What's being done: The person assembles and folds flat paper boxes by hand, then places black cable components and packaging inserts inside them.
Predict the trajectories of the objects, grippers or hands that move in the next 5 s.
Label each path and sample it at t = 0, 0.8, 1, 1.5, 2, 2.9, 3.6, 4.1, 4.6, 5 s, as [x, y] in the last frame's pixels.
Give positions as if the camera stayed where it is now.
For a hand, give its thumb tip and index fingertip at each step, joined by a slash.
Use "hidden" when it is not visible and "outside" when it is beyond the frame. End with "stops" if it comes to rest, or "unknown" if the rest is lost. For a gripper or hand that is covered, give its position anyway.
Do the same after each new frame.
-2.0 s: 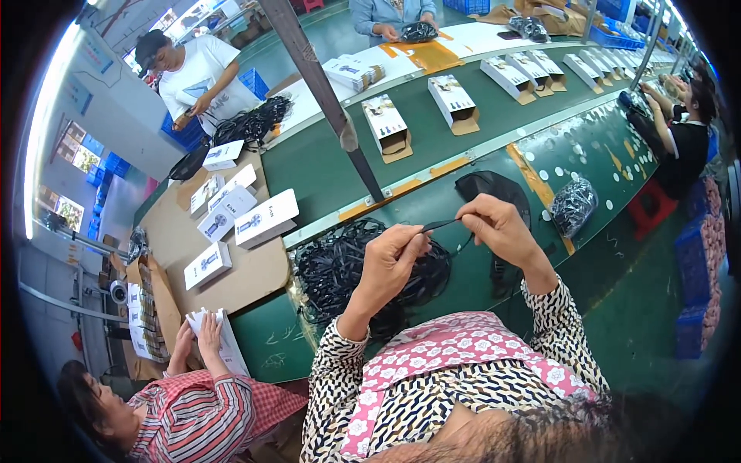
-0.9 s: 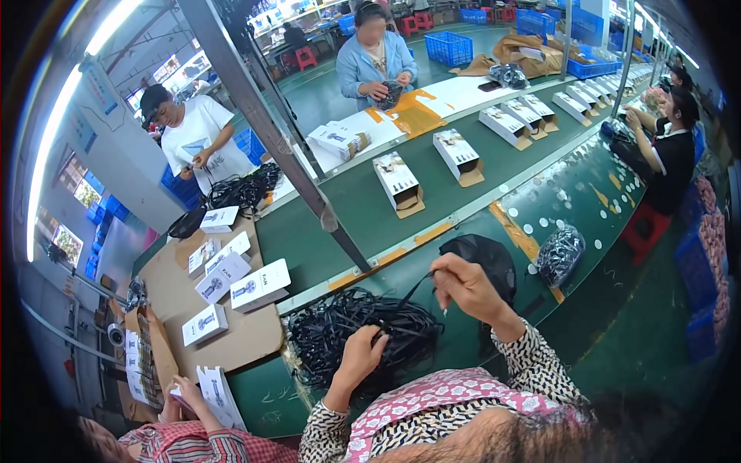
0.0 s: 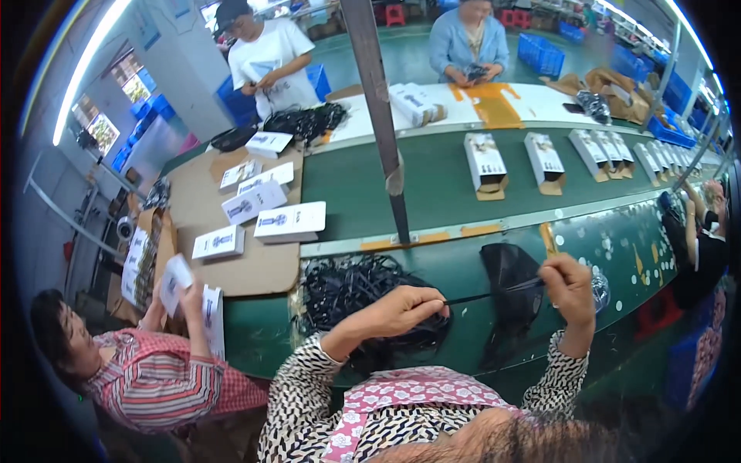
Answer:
white fan box: [289, 221] [289, 221] [289, 221] [284, 221] [351, 254] [466, 259] [498, 160] stops
black lanyard strap: [492, 294] [402, 274] [407, 280] [419, 313] [457, 305] hidden hidden hidden hidden hidden
black lanyard strap: hidden hidden hidden hidden hidden hidden hidden [450, 314] [485, 305] [494, 330]
left hand: [444, 306]/[449, 312] [381, 284]/[388, 287] [393, 292]/[397, 293] [324, 221]/[315, 205] [294, 254]/[289, 232] [434, 286]/[430, 258] [424, 332]/[419, 311] [417, 335]/[410, 308] [448, 324]/[457, 299] [444, 351]/[446, 344]
right hand: [542, 274]/[542, 272] [416, 278]/[416, 286] [402, 256]/[403, 274] [411, 296]/[414, 305] [465, 282]/[466, 298] [495, 290]/[506, 272] [500, 211]/[508, 202] [454, 315]/[457, 313] [527, 275]/[523, 265] [534, 316]/[535, 298]

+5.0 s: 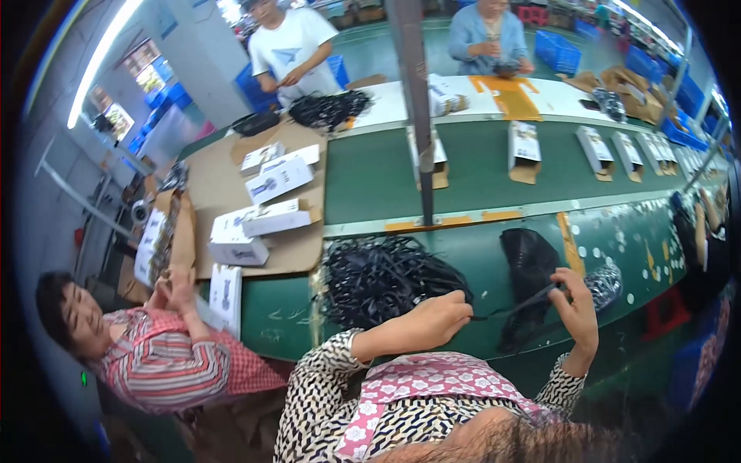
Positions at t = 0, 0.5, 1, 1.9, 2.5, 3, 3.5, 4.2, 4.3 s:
white fan box: [278, 218] [278, 218] [271, 217] [416, 298] [491, 266] [571, 148] stops
black lanyard strap: [515, 307] [396, 272] [407, 276] [417, 296] hidden hidden hidden hidden hidden
black lanyard strap: hidden hidden hidden hidden hidden hidden [455, 298] [422, 271] [422, 270]
left hand: [467, 327]/[468, 320] [375, 269]/[381, 272] [328, 233]/[310, 218] [420, 308]/[410, 289] [483, 313]/[487, 287] [426, 316]/[429, 301] [422, 298]/[430, 289] [430, 164]/[433, 159] [404, 168]/[409, 162]
right hand: [553, 294]/[554, 277] [414, 277]/[415, 284] [404, 260]/[404, 271] [419, 308]/[416, 289] [529, 267]/[525, 253] [465, 233]/[472, 226] [461, 299]/[469, 299] [480, 256]/[434, 283] [483, 252]/[441, 286]

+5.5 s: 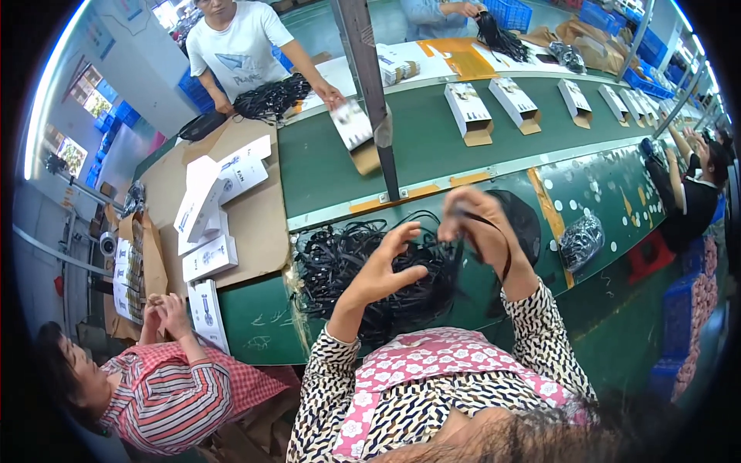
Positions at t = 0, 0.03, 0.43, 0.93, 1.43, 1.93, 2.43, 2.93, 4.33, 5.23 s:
black lanyard strap: [477, 231] [463, 235] [519, 219] [559, 227] [532, 243] [470, 273] [447, 260] [447, 249] [438, 249] [424, 260]
left hand: [426, 271]/[418, 227] [428, 270]/[421, 227] [455, 267]/[461, 257] [467, 257]/[469, 262] [482, 265]/[482, 270] [466, 266]/[465, 264] [424, 275]/[424, 273] [412, 264]/[418, 261] [390, 242]/[399, 248] [402, 249]/[412, 246]
right hand: [457, 212]/[447, 215] [455, 215]/[447, 218] [526, 195]/[510, 190] [556, 194]/[550, 190] [527, 223]/[526, 218] [470, 277]/[466, 271] [448, 263]/[442, 263] [451, 234]/[445, 241] [439, 235]/[437, 241] [442, 256]/[438, 261]

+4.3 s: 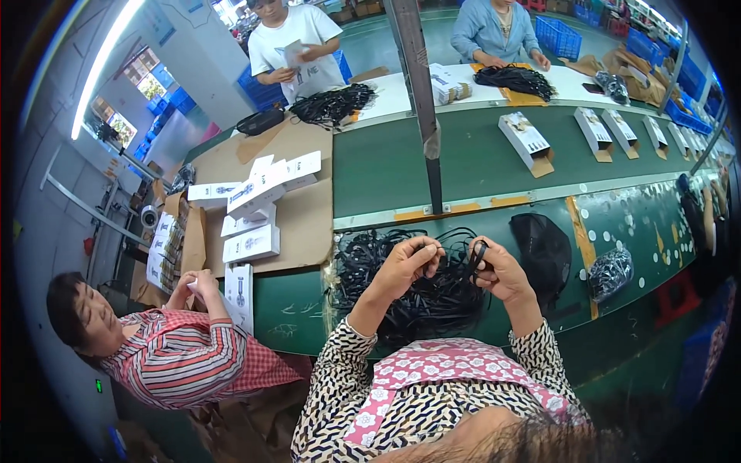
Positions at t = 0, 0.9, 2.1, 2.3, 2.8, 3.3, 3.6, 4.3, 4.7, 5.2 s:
black lanyard strap: [476, 257] [462, 266] [466, 265] [469, 266] [467, 273] [475, 280] [477, 279] [468, 281] [464, 292] [481, 239]
left hand: [433, 244]/[441, 251] [443, 252]/[453, 252] [453, 261]/[458, 245] [454, 262]/[459, 243] [459, 277]/[469, 248] [451, 282]/[457, 271] [453, 282]/[461, 279] [445, 266]/[443, 267] [404, 251]/[395, 250] [479, 276]/[483, 258]
right hand: [479, 244]/[476, 250] [479, 265]/[475, 270] [468, 269]/[462, 274] [467, 270]/[464, 267] [465, 277]/[465, 273] [477, 265]/[477, 271] [476, 263]/[476, 270] [462, 270]/[462, 279] [457, 284]/[453, 283] [492, 226]/[468, 208]

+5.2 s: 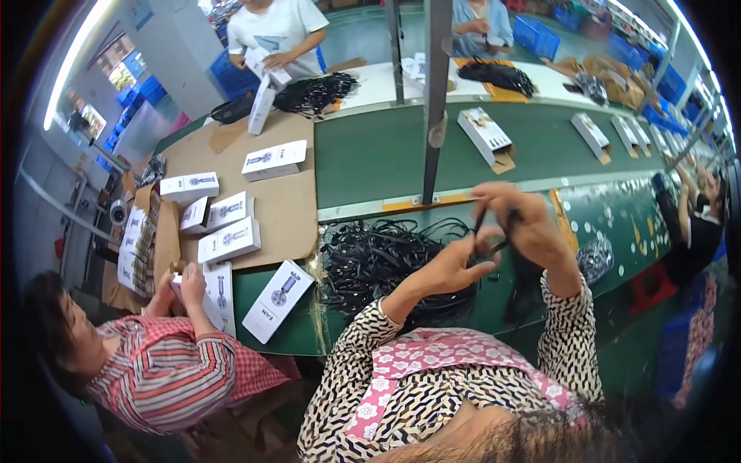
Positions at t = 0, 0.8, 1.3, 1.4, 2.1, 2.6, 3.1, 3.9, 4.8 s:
white fan box: [278, 301] [278, 301] [278, 301] [278, 301] [296, 261] [432, 264] [501, 243] [524, 121] [524, 121]
black lanyard strap: [492, 231] [462, 271] [386, 289] [381, 285] [450, 233] [425, 268] hidden hidden hidden
black lanyard strap: hidden hidden hidden hidden hidden hidden hidden [472, 238] [634, 199]
left hand: [487, 267]/[489, 250] [482, 294]/[474, 232] [380, 286]/[388, 297] [374, 288]/[382, 297] [282, 253]/[273, 235] [402, 241]/[431, 237] [456, 247]/[477, 252] [447, 287]/[441, 265] [646, 161]/[629, 156]
right hand: [507, 219]/[488, 202] [451, 271]/[458, 269] [388, 290]/[392, 292] [374, 270]/[378, 281] [454, 205]/[448, 228] [431, 300]/[437, 290] [534, 257]/[520, 230] [485, 240]/[484, 233] [614, 210]/[597, 181]

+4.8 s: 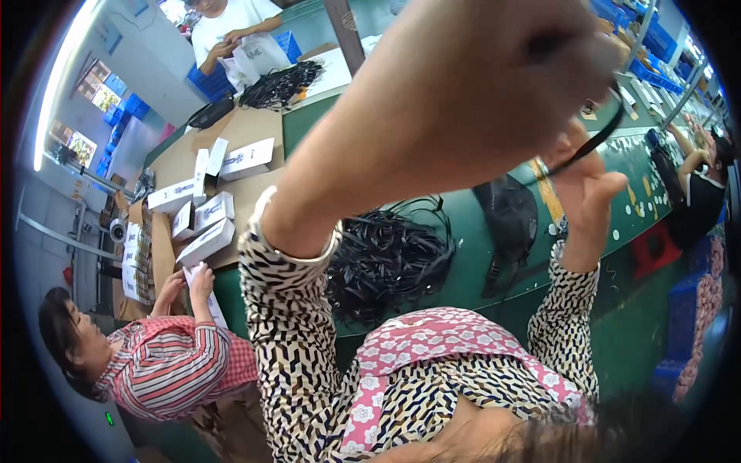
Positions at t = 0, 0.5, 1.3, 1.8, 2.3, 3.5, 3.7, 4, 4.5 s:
white fan box: [247, 159] [247, 159] [247, 159] [245, 154] [355, 227] [439, 92] [447, 97] stops
black lanyard strap: [588, 144] [377, 207] [343, 208] [385, 247] hidden hidden hidden hidden hidden
black lanyard strap: hidden hidden hidden hidden hidden [470, 182] [470, 182] [448, 214] [478, 188]
left hand: [583, 82]/[561, 83] [342, 204]/[329, 163] [324, 212]/[326, 209] [270, 160]/[262, 140] [326, 228]/[334, 215] [425, 138]/[413, 137] [428, 162]/[420, 165] [423, 237]/[424, 233] [454, 218]/[463, 212]
right hand: [568, 162]/[542, 127] [423, 216]/[419, 216] [349, 217]/[357, 214] [376, 235]/[371, 239] [346, 184]/[346, 188] [533, 226]/[522, 208] [501, 227]/[499, 223] [461, 221]/[465, 215] [522, 159]/[518, 149]

